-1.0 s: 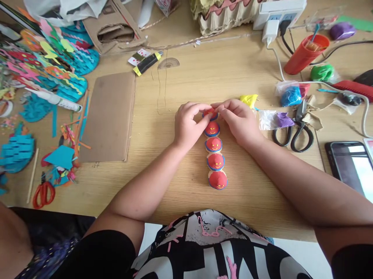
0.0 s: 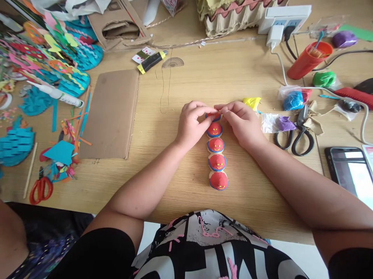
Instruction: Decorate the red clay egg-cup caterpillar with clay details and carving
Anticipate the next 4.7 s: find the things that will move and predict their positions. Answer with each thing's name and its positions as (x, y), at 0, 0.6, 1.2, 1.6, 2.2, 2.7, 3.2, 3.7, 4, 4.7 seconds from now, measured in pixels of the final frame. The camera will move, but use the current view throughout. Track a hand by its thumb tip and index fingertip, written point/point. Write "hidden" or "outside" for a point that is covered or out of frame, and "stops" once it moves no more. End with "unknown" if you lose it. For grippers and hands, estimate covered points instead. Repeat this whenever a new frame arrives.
yellow clay in a clear plastic bag: (252, 103) (252, 103) (252, 103) (252, 103) (264, 84) (235, 99) (226, 95) (222, 99) (219, 102) (222, 106)
left hand: (212, 115)/(215, 112) (198, 108)/(202, 102) (199, 112)/(204, 104) (199, 110)/(204, 103) (207, 108)/(208, 111) (218, 116)/(215, 117) (216, 114)/(212, 117) (217, 115)/(210, 118) (220, 116)/(212, 119) (213, 119)/(215, 126)
right hand: (219, 108)/(222, 114) (220, 107)/(224, 113) (232, 105)/(237, 114) (260, 86)/(259, 102) (246, 98)/(254, 79) (222, 110)/(239, 90) (214, 123)/(220, 113) (217, 121)/(216, 122) (221, 115)/(223, 122) (220, 128)/(217, 122)

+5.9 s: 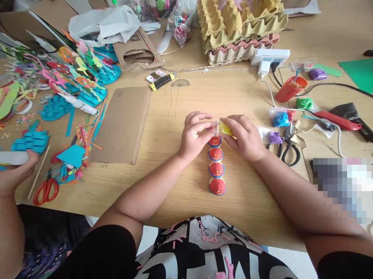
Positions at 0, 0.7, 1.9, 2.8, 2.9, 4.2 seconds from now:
yellow clay in a clear plastic bag: (224, 128) (222, 130) (227, 127) (223, 138) (221, 139) (237, 128)
left hand: (217, 128)/(215, 126) (214, 126)/(212, 130) (220, 134)/(214, 124) (219, 130)/(213, 135) (219, 131)/(213, 136) (207, 119)/(209, 130)
right hand: (221, 135)/(217, 118) (218, 136)/(215, 116) (214, 134)/(219, 118) (221, 128)/(221, 131) (218, 130)/(217, 133) (224, 124)/(219, 123)

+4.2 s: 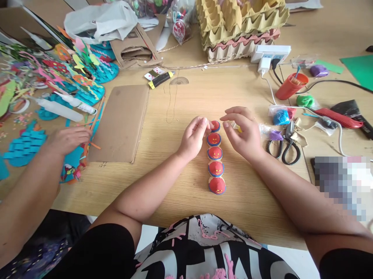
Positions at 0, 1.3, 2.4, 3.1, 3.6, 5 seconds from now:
left hand: (206, 117)/(208, 128) (207, 118)/(207, 129) (214, 124)/(213, 142) (219, 128)/(216, 124) (220, 129)/(216, 127) (204, 120)/(207, 121)
right hand: (223, 123)/(219, 121) (222, 127)/(216, 124) (211, 137)/(210, 132) (221, 125)/(222, 129) (220, 127)/(220, 133) (226, 123)/(228, 133)

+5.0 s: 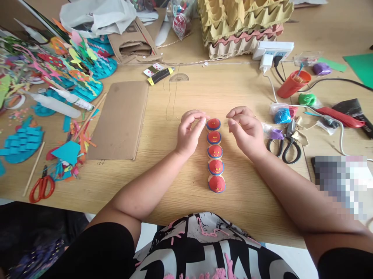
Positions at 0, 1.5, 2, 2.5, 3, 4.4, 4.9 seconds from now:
left hand: (205, 118)/(207, 119) (208, 120)/(209, 122) (220, 128)/(218, 125) (216, 124)/(213, 124) (212, 121)/(211, 121) (216, 124)/(215, 124) (215, 123)/(214, 123)
right hand: (227, 120)/(229, 131) (223, 121)/(222, 129) (221, 123)/(218, 135) (222, 122)/(222, 127) (220, 124)/(223, 126) (221, 121)/(222, 127) (217, 127)/(220, 126)

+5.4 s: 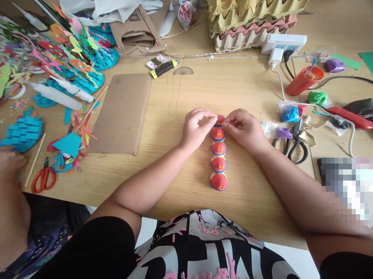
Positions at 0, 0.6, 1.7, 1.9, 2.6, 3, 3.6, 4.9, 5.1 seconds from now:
left hand: (214, 118)/(214, 119) (210, 123)/(212, 115) (211, 123)/(212, 115) (211, 123)/(212, 115) (211, 122)/(213, 116) (211, 122)/(213, 116) (210, 124)/(213, 115) (212, 124)/(214, 116) (213, 124)/(214, 116)
right hand: (219, 123)/(224, 126) (216, 123)/(221, 126) (215, 124)/(220, 126) (216, 124)/(220, 125) (216, 124)/(221, 124) (217, 121)/(222, 122) (221, 120)/(223, 118) (217, 124)/(219, 124) (218, 125)/(220, 126)

